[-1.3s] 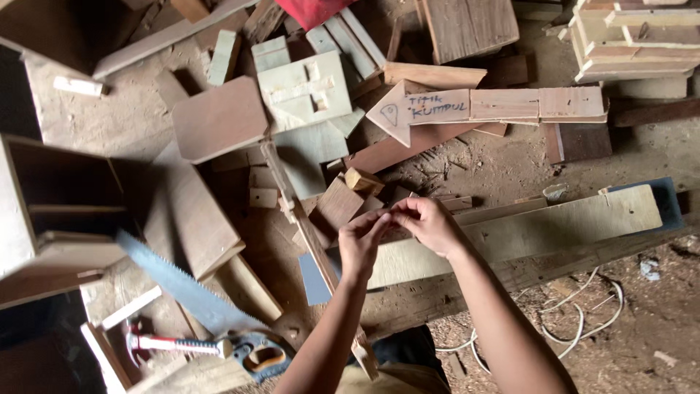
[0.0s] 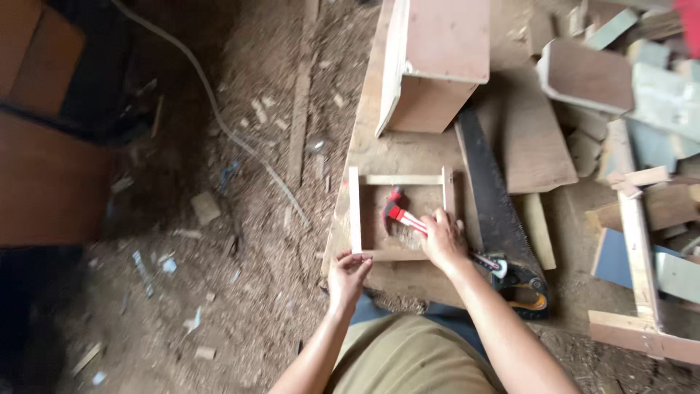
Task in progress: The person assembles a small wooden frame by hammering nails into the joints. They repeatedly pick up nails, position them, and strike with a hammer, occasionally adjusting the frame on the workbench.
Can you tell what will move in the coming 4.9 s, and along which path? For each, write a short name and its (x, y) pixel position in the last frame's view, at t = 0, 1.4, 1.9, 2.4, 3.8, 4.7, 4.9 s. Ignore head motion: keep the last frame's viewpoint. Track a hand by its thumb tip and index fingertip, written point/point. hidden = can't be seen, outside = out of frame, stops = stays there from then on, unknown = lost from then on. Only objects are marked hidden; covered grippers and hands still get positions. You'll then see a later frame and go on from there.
red claw hammer: (418, 224) (420, 170) (420, 168) (418, 165) (410, 159) stops
small wooden frame: (401, 217) (435, 185) (422, 190) (424, 188) (436, 184) stops
left hand: (371, 259)/(366, 256) (377, 214)/(379, 211) (374, 204)/(376, 203) (375, 202)/(379, 199) (371, 175)/(383, 180) (372, 174)/(371, 163) (370, 168)/(372, 165)
right hand: (417, 232)/(422, 221) (410, 190)/(427, 180) (409, 191)/(424, 179) (405, 187)/(417, 174) (410, 184)/(426, 170) stops

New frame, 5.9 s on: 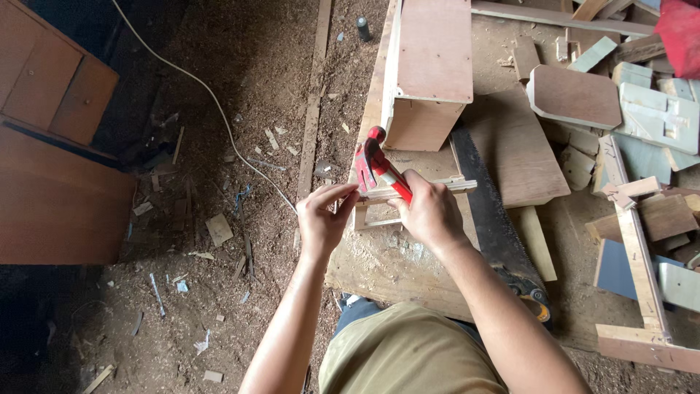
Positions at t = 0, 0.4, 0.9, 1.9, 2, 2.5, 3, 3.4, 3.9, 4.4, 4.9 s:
red claw hammer: (392, 178) (391, 177) (394, 175) (396, 205) (397, 209) (401, 201) (399, 211) (401, 223) (398, 215) (408, 212) (384, 214)
small wooden frame: (409, 198) (407, 198) (409, 199) (405, 207) (408, 205) (402, 204) (405, 208) (403, 211) (400, 209) stops
small nail: (360, 190) (359, 191) (361, 197) (360, 204) (363, 203) (359, 203) (363, 207) (362, 210) (363, 207) (363, 207) hidden
left hand: (356, 193)/(355, 184) (355, 192)/(355, 184) (356, 197)/(348, 183) (359, 204)/(340, 206) (359, 205)/(341, 204) (355, 204)/(333, 205) (360, 211)/(328, 208) (361, 213)/(330, 207) stops
right hand: (392, 198)/(404, 189) (391, 198)/(404, 189) (388, 200)/(404, 186) (408, 223)/(399, 183) (407, 226)/(395, 185) (410, 218)/(406, 189) (406, 228)/(404, 198) (407, 240)/(399, 204) (407, 234)/(402, 206) (406, 229)/(396, 209) (401, 234)/(396, 215)

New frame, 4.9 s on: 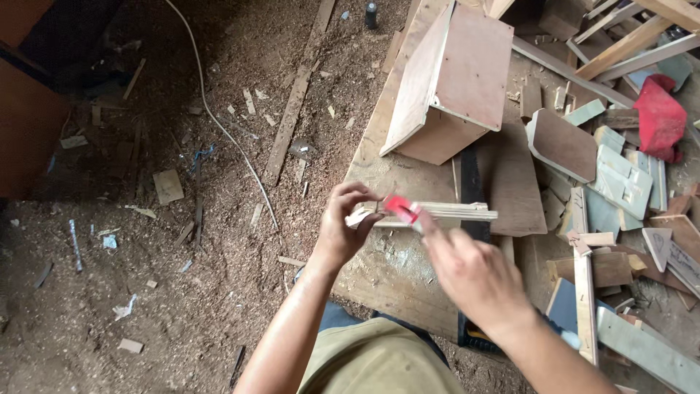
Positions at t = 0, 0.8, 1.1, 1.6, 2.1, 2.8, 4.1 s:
red claw hammer: (416, 220) (488, 231) (441, 207) (457, 211) (454, 207) (424, 203) (423, 203)
small wooden frame: (422, 216) (425, 222) (431, 223) (419, 241) (427, 231) (424, 221) (423, 221)
left hand: (380, 216)/(361, 197) (387, 225)/(383, 196) (387, 220)/(384, 206) (392, 212)/(392, 192) (396, 213)/(393, 199) (374, 211)/(375, 198) (373, 211)/(374, 197)
right hand: (429, 244)/(429, 223) (456, 241)/(481, 228) (421, 219)/(441, 211) (434, 218)/(451, 211) (431, 216)/(449, 211) (412, 215)/(428, 207) (411, 216)/(428, 213)

